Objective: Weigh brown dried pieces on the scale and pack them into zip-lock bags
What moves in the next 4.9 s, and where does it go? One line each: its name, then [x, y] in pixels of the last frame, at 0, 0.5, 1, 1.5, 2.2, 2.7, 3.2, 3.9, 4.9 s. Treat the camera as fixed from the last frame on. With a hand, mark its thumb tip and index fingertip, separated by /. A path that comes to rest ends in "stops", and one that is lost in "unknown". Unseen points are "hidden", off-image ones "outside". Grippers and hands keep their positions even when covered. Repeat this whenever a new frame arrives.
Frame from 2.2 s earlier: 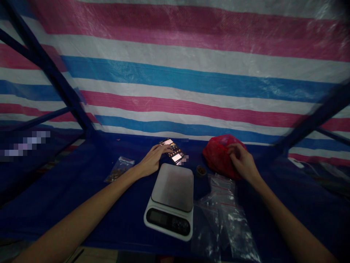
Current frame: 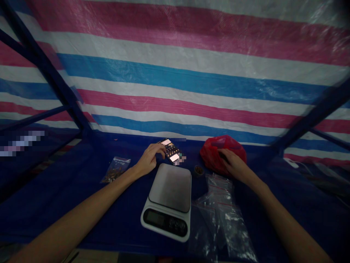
left hand: [155, 160]/[168, 152] [161, 163]/[178, 151] [172, 149]/[178, 149] [173, 146]/[178, 143] [165, 152]/[172, 153] [175, 155]/[180, 156] [170, 147]/[175, 143] [162, 144]/[167, 141] [157, 149]/[161, 145]

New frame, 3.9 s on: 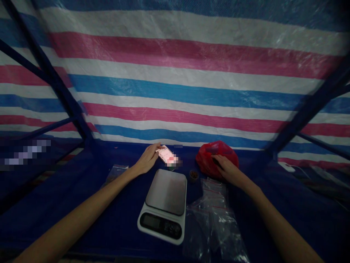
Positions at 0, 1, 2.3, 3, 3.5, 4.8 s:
left hand: [159, 151]/[164, 148] [154, 156]/[158, 152] [153, 154]/[156, 148] [153, 153]/[155, 148] [153, 159]/[156, 152] [151, 160]/[153, 151]
right hand: [217, 165]/[209, 157] [220, 161]/[214, 161] [218, 163]/[208, 159] [218, 157]/[213, 158] [194, 166]/[191, 164] [193, 170]/[191, 167]

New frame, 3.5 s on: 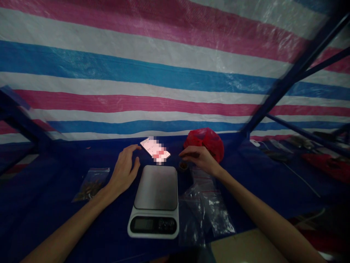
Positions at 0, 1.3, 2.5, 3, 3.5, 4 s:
right hand: [183, 158]/[180, 156] [183, 162]/[180, 158] [185, 167]/[179, 166] [199, 149]/[192, 149] [205, 153]/[198, 149] [204, 148]/[201, 151]

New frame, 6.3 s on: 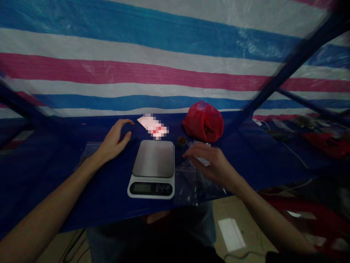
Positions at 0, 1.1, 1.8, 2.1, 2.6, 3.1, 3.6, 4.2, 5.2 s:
small clear plastic cup: [182, 142] [182, 142] [182, 142] [182, 141] [153, 145] [153, 147] stops
clear zip-lock bag: [186, 186] [186, 186] [186, 186] [186, 186] [186, 186] [186, 186] [186, 186] [185, 184] [173, 156]
left hand: [131, 133]/[133, 124] [131, 127]/[133, 123] [132, 128]/[134, 124] [132, 128]/[134, 123] [131, 127]/[133, 122] [132, 128]/[133, 123] [130, 127]/[132, 122] [115, 122]/[116, 114] [140, 143]/[149, 129]
right hand: [191, 156]/[183, 157] [170, 185]/[163, 184] [180, 147]/[182, 126] [178, 146]/[179, 126] [150, 154]/[142, 132] [151, 157]/[144, 131] [186, 150]/[183, 138] [186, 172]/[185, 169] [191, 151]/[183, 149]

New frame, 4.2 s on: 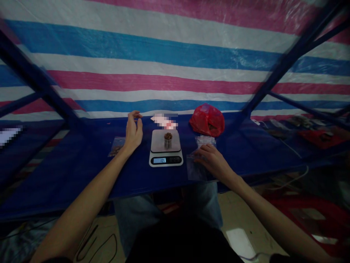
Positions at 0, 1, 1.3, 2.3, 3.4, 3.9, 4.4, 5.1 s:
clear zip-lock bag: [196, 167] [189, 136] [171, 136] hidden [154, 127] [160, 130] [158, 131] [163, 136]
left hand: [141, 118]/[140, 112] [165, 129]/[170, 120] [170, 136]/[181, 128] [151, 141]/[154, 142] [152, 124]/[157, 120] [157, 126]/[161, 124] [159, 130]/[162, 128] [160, 132]/[164, 128]
right hand: [196, 159]/[194, 156] [201, 134]/[196, 134] [180, 142]/[172, 139] [161, 156]/[149, 150] [166, 148]/[168, 131] [165, 146]/[166, 133] [164, 147]/[165, 139] [168, 140]/[169, 130]

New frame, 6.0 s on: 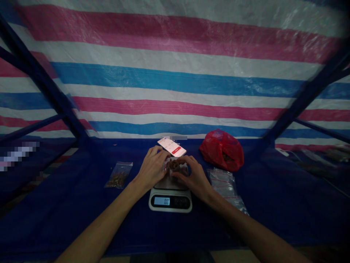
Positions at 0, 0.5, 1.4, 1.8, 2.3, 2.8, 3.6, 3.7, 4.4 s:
small clear plastic cup: [177, 167] [177, 165] [163, 151] [198, 160] hidden hidden hidden hidden hidden
clear zip-lock bag: [168, 169] [169, 170] [160, 163] [158, 167] [172, 164] [181, 168] [183, 174] stops
left hand: [167, 163]/[171, 157] [166, 166]/[172, 158] [166, 157]/[165, 152] [165, 152]/[161, 149] [180, 152]/[175, 152] [179, 153]/[177, 160] [185, 160]/[185, 164] [185, 160]/[186, 164] [184, 162]/[184, 168]
right hand: [174, 174]/[175, 163] [174, 171]/[171, 159] [170, 151]/[157, 149] [198, 162]/[198, 161] [188, 155]/[188, 157] [186, 154]/[183, 161] [185, 158]/[184, 163] [185, 159]/[184, 164] [184, 162]/[185, 168]

